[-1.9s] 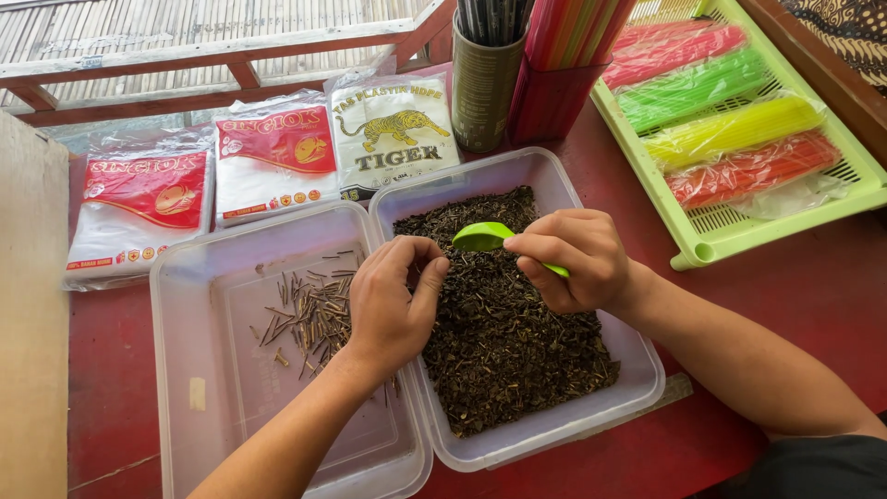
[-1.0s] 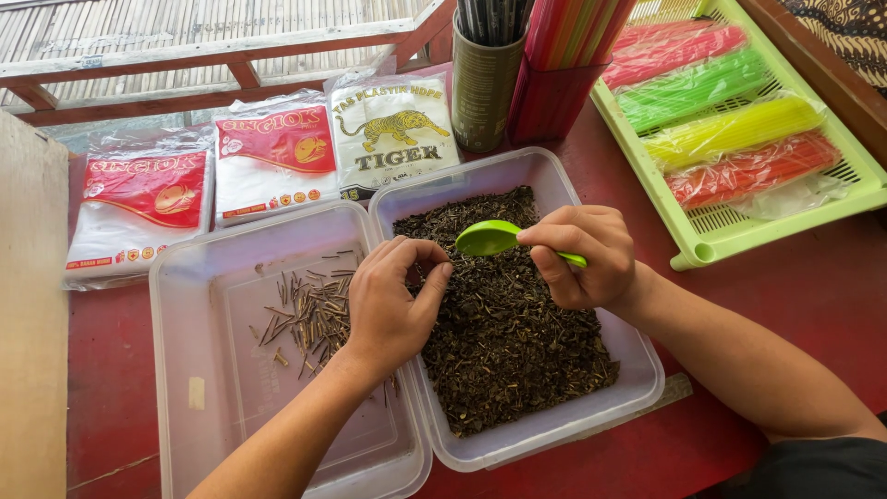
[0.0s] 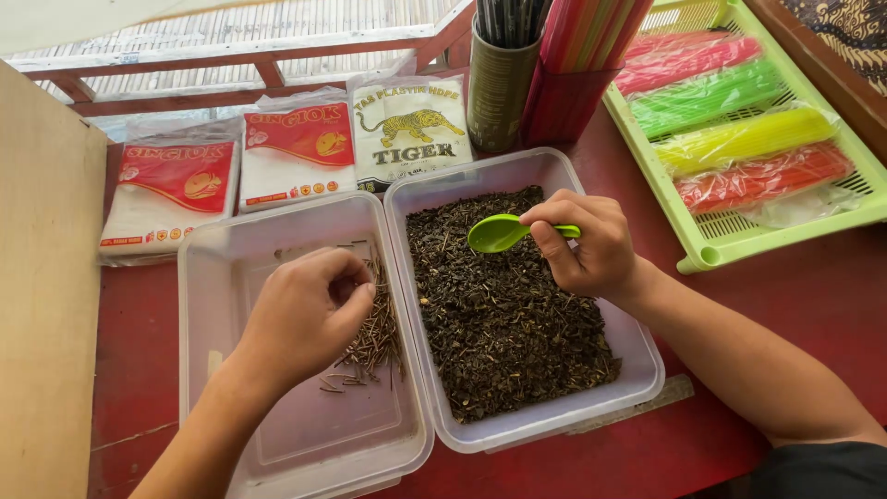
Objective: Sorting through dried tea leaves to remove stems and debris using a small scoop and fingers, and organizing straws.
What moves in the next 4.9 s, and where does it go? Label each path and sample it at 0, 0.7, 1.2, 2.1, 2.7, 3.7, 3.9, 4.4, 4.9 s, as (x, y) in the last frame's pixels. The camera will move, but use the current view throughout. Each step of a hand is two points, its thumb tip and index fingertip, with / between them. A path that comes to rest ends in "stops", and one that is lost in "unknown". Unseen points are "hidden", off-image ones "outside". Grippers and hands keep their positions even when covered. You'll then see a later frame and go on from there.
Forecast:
small green plastic scoop: (516, 231) (481, 201) (510, 242) (475, 221) (478, 216) (499, 226) (499, 226) (492, 228) (491, 235)
left hand: (370, 290)/(367, 290) (436, 262)/(429, 255) (434, 260)/(427, 253) (428, 254)/(428, 224) (429, 257)/(433, 233) (445, 257)/(445, 252) (444, 258)/(443, 255) stops
right hand: (535, 219)/(521, 222) (505, 218)/(488, 202) (533, 247)/(512, 237) (505, 235)/(483, 221) (507, 233)/(486, 218) (536, 215)/(513, 218) (536, 215)/(515, 216) (519, 224)/(502, 224) (514, 230)/(499, 229)

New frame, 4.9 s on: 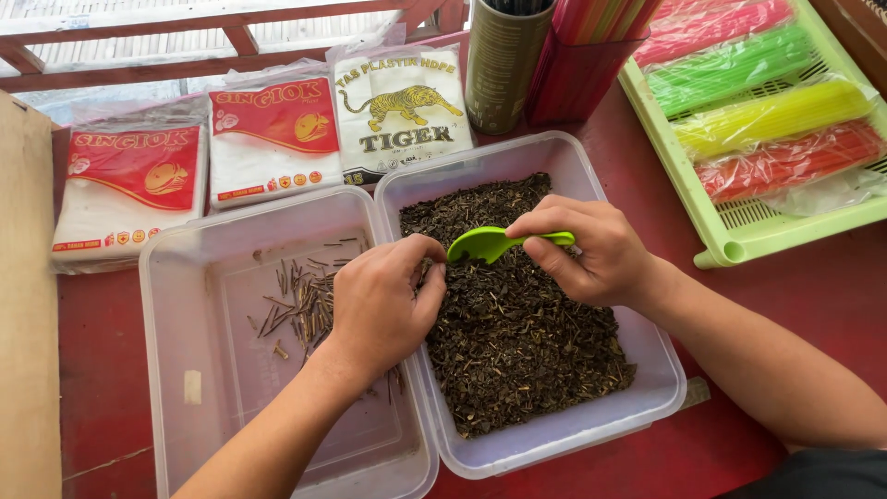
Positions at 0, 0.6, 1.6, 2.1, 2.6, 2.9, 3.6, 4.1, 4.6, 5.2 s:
small green plastic scoop: (499, 241) (508, 207) (517, 235) (530, 227) (483, 212) (541, 240) (552, 200) (554, 183) (498, 200) (532, 284)
left hand: (442, 269)/(442, 258) (441, 269)/(442, 262) (442, 260)/(445, 260) (435, 265)/(444, 261) (427, 262)/(435, 253) (434, 265)/(438, 259) (434, 268)/(440, 261) (434, 269)/(438, 263) (419, 257)/(419, 243) (419, 258)/(412, 250)
right hand: (525, 236)/(507, 234) (540, 204)/(521, 201) (560, 229)/(535, 226) (567, 241)/(546, 222) (515, 231)/(491, 215) (582, 224)/(560, 225) (537, 200)/(549, 195) (555, 180)/(560, 176) (507, 192)/(486, 200) (571, 324)/(540, 301)

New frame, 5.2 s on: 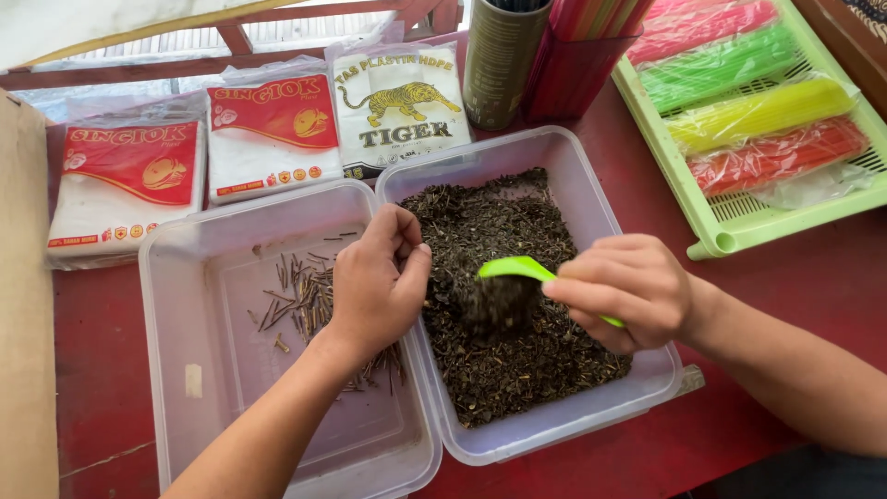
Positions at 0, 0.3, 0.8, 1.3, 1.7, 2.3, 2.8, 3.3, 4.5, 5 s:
small green plastic scoop: (534, 273) (562, 274) (568, 284) (575, 273) (586, 305) (558, 282) (525, 275) (514, 253) (543, 196) (538, 233)
left hand: (422, 251)/(415, 243) (430, 256)/(422, 252) (431, 256)/(427, 254) (432, 257)/(427, 255) (431, 258)/(426, 255) (432, 259)/(427, 256) (433, 257)/(428, 255) (457, 255)/(451, 258) (457, 249)/(462, 247) (463, 261)/(461, 259)
right hand: (572, 312)/(542, 290) (613, 332)/(581, 303) (621, 301)/(584, 286) (605, 258)/(581, 261) (586, 247)/(584, 271) (557, 222)/(554, 246) (531, 215)/(524, 238) (535, 213)/(515, 229) (550, 181)/(549, 184) (552, 224)/(543, 229)

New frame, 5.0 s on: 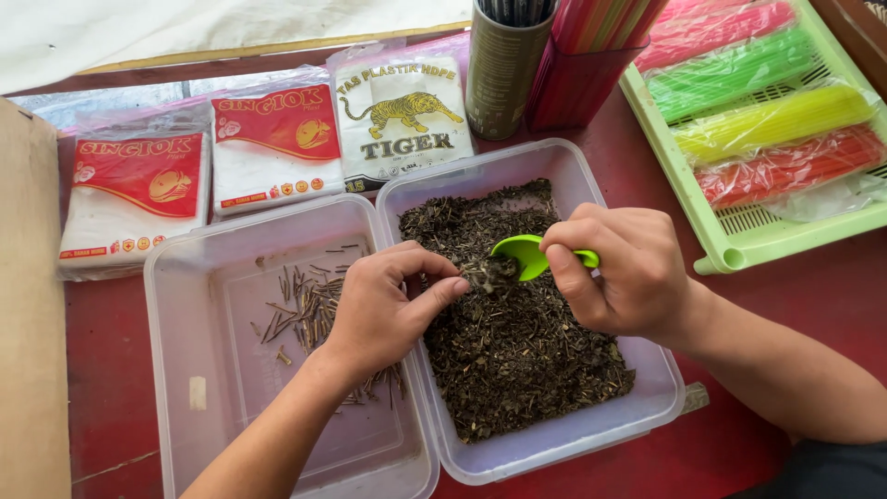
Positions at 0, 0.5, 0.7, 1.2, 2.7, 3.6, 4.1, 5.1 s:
small green plastic scoop: (536, 254) (537, 283) (547, 275) (537, 218) (526, 221) (545, 248) (540, 246) (558, 242)
left hand: (461, 278)/(459, 275) (459, 286)/(457, 283) (456, 284)/(455, 283) (445, 265)/(445, 267) (453, 281)/(441, 277) (447, 274)/(443, 278) (423, 301)/(405, 301) (511, 311)/(498, 295)
right hand: (550, 245)/(541, 249) (563, 299)/(549, 290) (578, 282)/(559, 277) (575, 250)/(558, 229) (564, 238)/(546, 225) (579, 249)/(565, 246) (575, 244)/(565, 243) (609, 221)/(591, 228)

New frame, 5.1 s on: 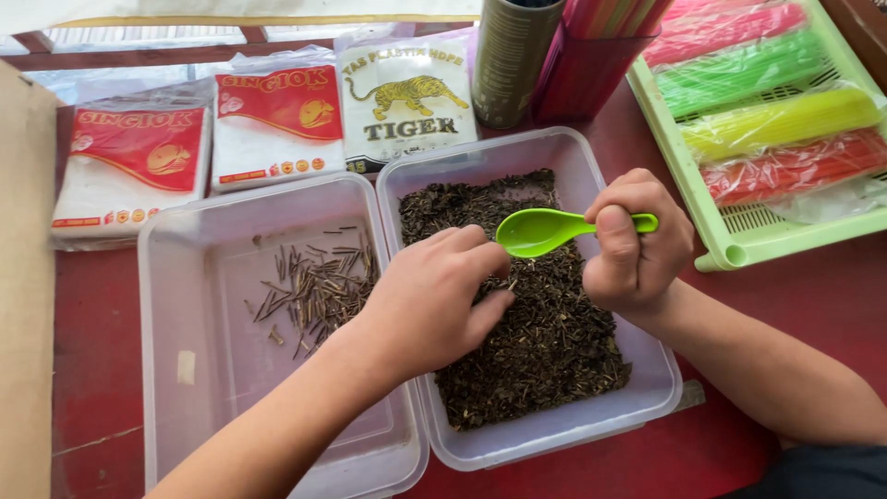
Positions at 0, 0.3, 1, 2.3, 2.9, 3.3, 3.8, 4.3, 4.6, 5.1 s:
small green plastic scoop: (561, 229) (559, 228) (552, 217) (499, 215) (550, 262) (510, 184) (491, 192) (520, 243) (544, 241) (495, 200)
left hand: (510, 299)/(497, 282) (508, 298)/(498, 286) (443, 275)/(444, 270) (443, 257)/(445, 259) (445, 267)/(440, 263) (444, 264)/(440, 263) (444, 264)/(441, 265) (444, 257)/(439, 262) (446, 265)/(437, 264) (430, 243)/(439, 250)
right hand: (615, 207)/(596, 216) (608, 206)/(585, 218) (602, 205)/(581, 213) (521, 208)/(500, 203) (578, 302)/(551, 280) (533, 204)/(521, 187) (511, 212)/(501, 198) (544, 264)/(528, 254) (593, 291)/(561, 259) (526, 227)/(504, 201)

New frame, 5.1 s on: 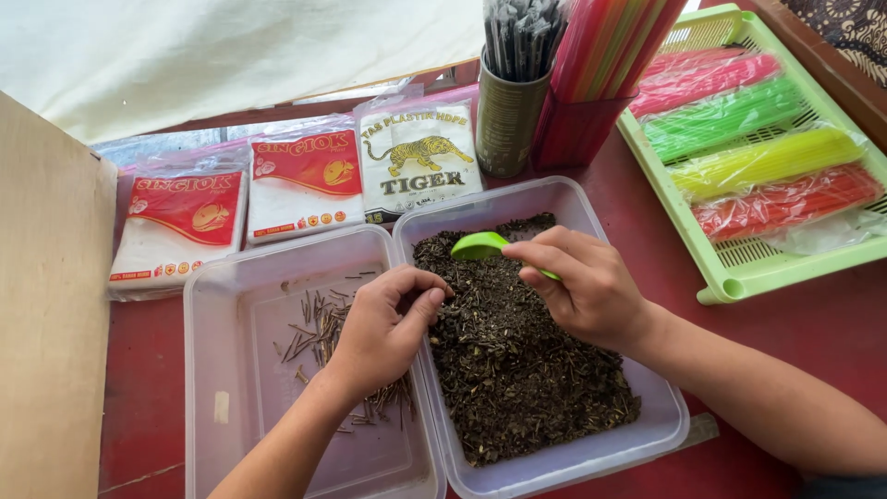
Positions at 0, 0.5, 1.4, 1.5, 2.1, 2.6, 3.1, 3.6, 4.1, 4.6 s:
small green plastic scoop: (495, 245) (481, 264) (493, 232) (478, 234) (475, 259) (512, 286) (546, 282) (547, 281) (544, 270) (541, 259)
right hand: (524, 269)/(504, 246) (512, 272)/(491, 262) (514, 248)/(497, 233) (508, 253)/(485, 236) (508, 261)/(483, 250) (561, 309)/(528, 287) (605, 327)/(578, 291) (609, 301)/(577, 280) (610, 282)/(577, 265) (606, 261)/(577, 249)

